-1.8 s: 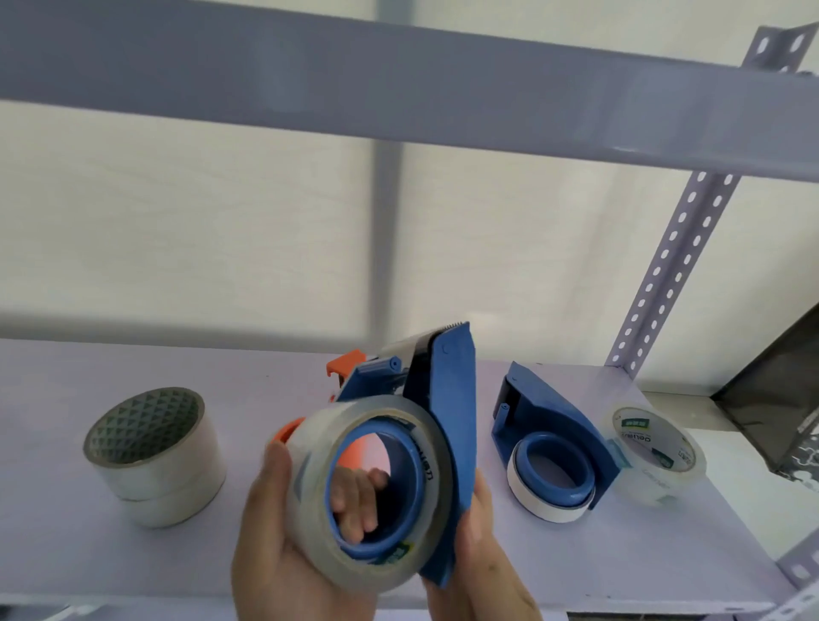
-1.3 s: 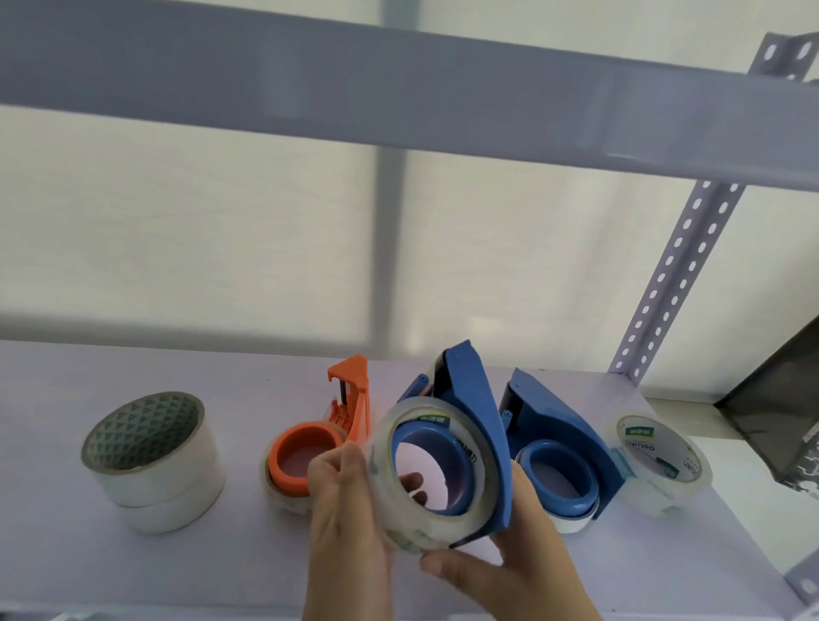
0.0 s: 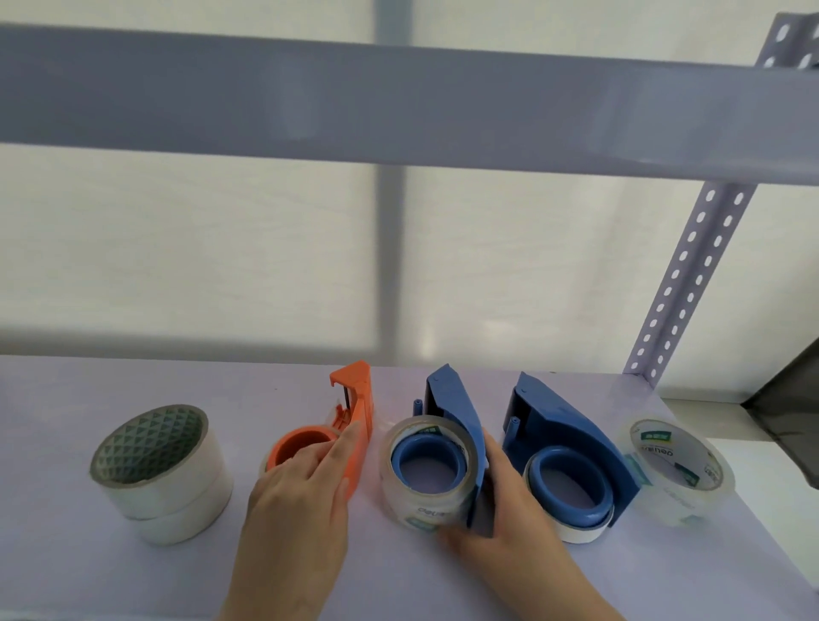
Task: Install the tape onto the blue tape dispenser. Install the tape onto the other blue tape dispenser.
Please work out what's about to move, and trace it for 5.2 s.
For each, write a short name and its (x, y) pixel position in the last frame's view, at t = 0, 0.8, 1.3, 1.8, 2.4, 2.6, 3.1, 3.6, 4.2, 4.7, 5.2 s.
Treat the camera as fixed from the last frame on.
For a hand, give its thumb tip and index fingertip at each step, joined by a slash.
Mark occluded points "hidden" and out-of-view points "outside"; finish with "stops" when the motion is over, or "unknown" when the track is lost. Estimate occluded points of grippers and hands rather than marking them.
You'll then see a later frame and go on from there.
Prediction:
empty white tape core: (572, 512) (572, 512) (568, 498) (582, 465) (307, 408) (188, 402) (134, 427) (142, 429) (170, 426) stops
clear tape roll with green label: (677, 469) (677, 469) (677, 469) (677, 469) (677, 469) (677, 469) (677, 469) (677, 469) (677, 469) (680, 471) (707, 451)
left hand: (338, 484)/(352, 424) (457, 508)/(472, 465) (587, 521)/(522, 429) (598, 523)/(554, 435) (243, 424)/(246, 351) (110, 398)/(115, 347) (64, 417)/(95, 375) (64, 424)/(88, 386) (452, 489)/(442, 415) (601, 550)/(576, 457) (572, 519)/(547, 441)
right hand: (442, 519)/(451, 422) (557, 565)/(568, 507) (558, 556)/(585, 514) (571, 572)/(601, 516) (305, 548)/(352, 435) (200, 533)/(215, 423) (138, 536)/(170, 441) (144, 533)/(178, 440) (498, 444)/(500, 436) (648, 515)/(670, 502) (688, 524)/(691, 482)

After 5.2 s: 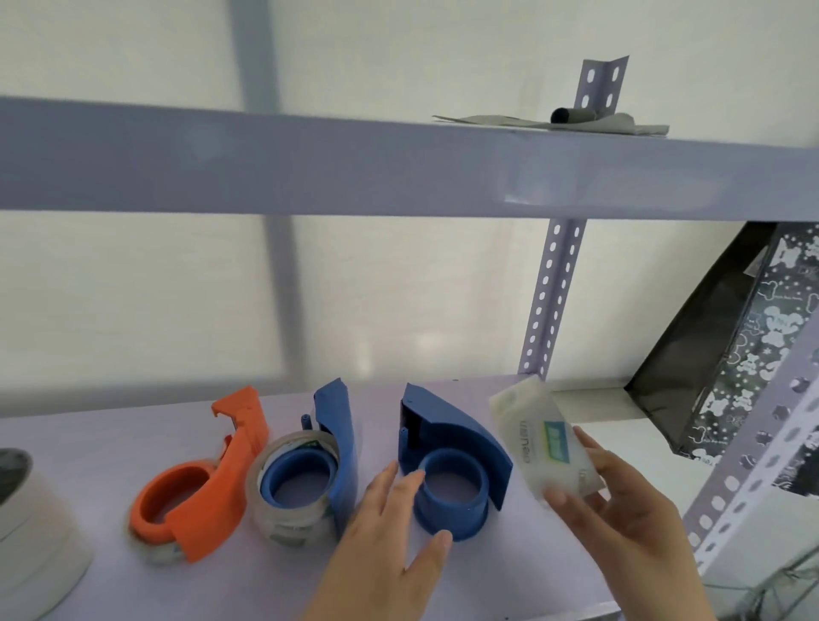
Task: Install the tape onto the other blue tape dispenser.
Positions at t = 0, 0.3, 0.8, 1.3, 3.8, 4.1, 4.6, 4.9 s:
blue tape dispenser: (450, 461) (434, 421) (441, 449) (445, 453) (407, 510) stops
clear tape roll with green label: (544, 442) (446, 480) (458, 476) (453, 489) (410, 542) (410, 542) (408, 537) (410, 535)
left hand: (450, 524)/(428, 450) (467, 556)/(459, 502) (448, 552)/(442, 464) (427, 555)/(437, 538) (448, 579)/(461, 541) (429, 578)/(441, 544) (429, 577)/(435, 533) (429, 585)/(435, 554)
right hand: (529, 512)/(543, 470) (441, 547)/(460, 510) (445, 547)/(458, 503) (434, 543)/(432, 480) (409, 526)/(407, 521) (412, 545)/(406, 523) (414, 534)/(404, 530) (404, 540)/(406, 547)

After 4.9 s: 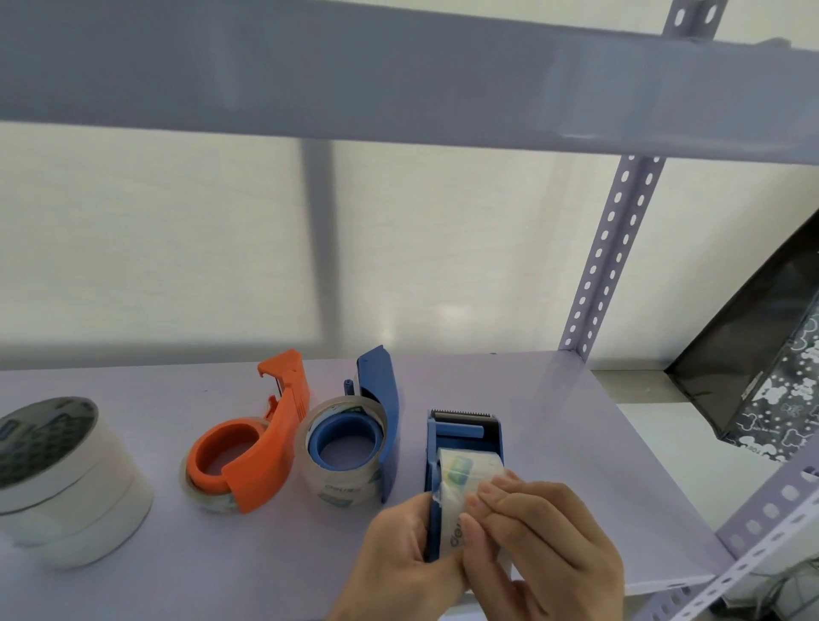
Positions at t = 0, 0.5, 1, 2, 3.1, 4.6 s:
blue tape dispenser: (463, 478) (463, 482) (463, 485) (468, 487) (463, 485) (470, 507)
clear tape roll with green label: (467, 503) (468, 504) (469, 508) (477, 510) (469, 505) (460, 537)
left hand: (489, 553)/(494, 524) (492, 548)/(490, 516) (509, 522)/(501, 503) (506, 526)/(493, 503) (495, 513)/(491, 500) (490, 534)/(500, 525)
right hand: (463, 508)/(462, 515) (466, 507)/(461, 524) (473, 482)/(458, 450) (489, 468)/(497, 468) (515, 503)/(530, 493) (489, 579)/(462, 414)

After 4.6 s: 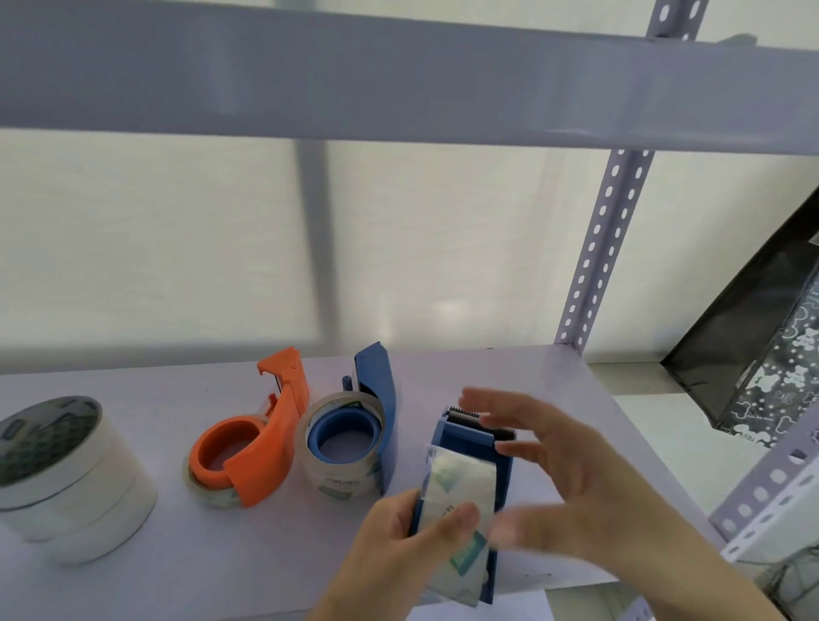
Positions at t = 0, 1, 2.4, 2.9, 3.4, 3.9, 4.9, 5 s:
blue tape dispenser: (466, 493) (462, 497) (461, 515) (460, 516) (462, 522) (462, 532) (459, 538) (459, 538)
clear tape roll with green label: (456, 522) (459, 530) (445, 548) (446, 547) (437, 549) (434, 551) (430, 564) (430, 564)
left hand: (485, 518)/(495, 510) (487, 544)/(495, 520) (462, 577)/(475, 519) (460, 570)/(479, 520) (463, 516)/(454, 532) (444, 507)/(453, 525) (453, 509)/(427, 538) (453, 509)/(428, 534)
right hand: (479, 555)/(454, 403) (486, 444)/(503, 420) (570, 448)/(522, 461) (565, 447)/(512, 455) (551, 447)/(501, 441) (584, 501)/(516, 497) (599, 504)/(533, 475) (579, 504)/(528, 478)

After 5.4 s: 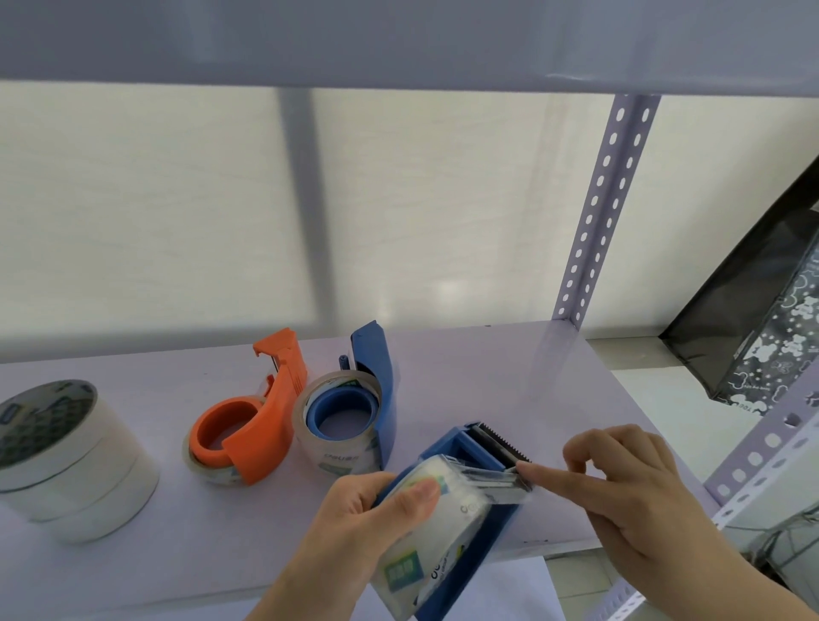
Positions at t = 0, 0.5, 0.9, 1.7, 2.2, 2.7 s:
blue tape dispenser: (457, 508) (451, 510) (445, 494) (448, 480) (449, 481) (433, 492)
clear tape roll with green label: (429, 535) (429, 534) (423, 523) (434, 517) (434, 521) (415, 522)
left hand: (448, 480)/(429, 511) (463, 491)/(445, 501) (446, 503)/(441, 498) (454, 504)/(429, 514) (454, 511)/(422, 523) (439, 468)/(411, 493)
right hand: (601, 483)/(522, 457) (562, 455)/(492, 440) (528, 418)/(506, 388) (514, 434)/(515, 413) (515, 443)/(519, 408) (499, 425)/(496, 424)

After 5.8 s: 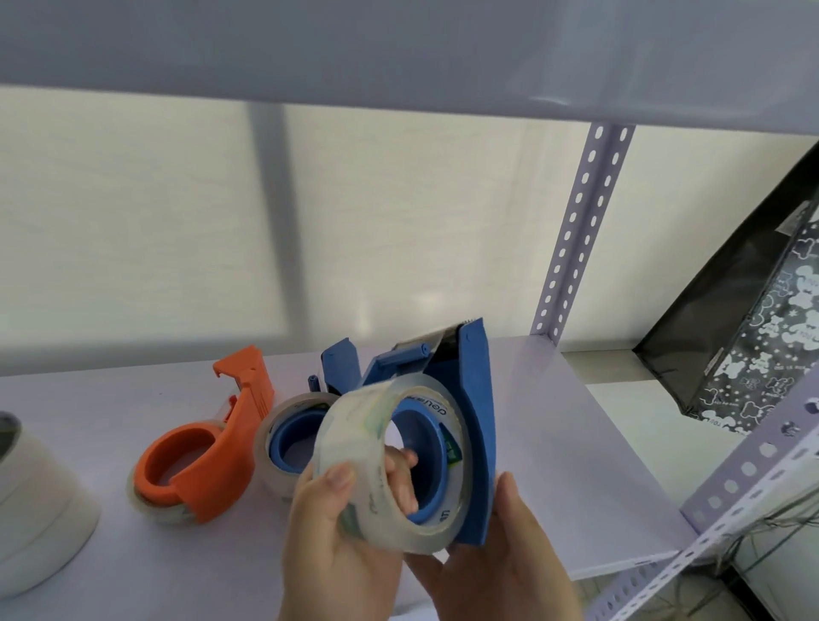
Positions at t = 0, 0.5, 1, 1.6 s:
blue tape dispenser: (435, 429) (473, 420) (448, 419) (447, 419)
clear tape roll with green label: (394, 464) (459, 449) (436, 446) (437, 450)
left hand: (377, 478)/(403, 472) (472, 511)/(412, 430) (453, 515)/(380, 438) (302, 422)/(194, 291)
right hand: (509, 528)/(433, 434) (492, 444)/(482, 406) (465, 452)/(473, 406) (461, 450)/(462, 442)

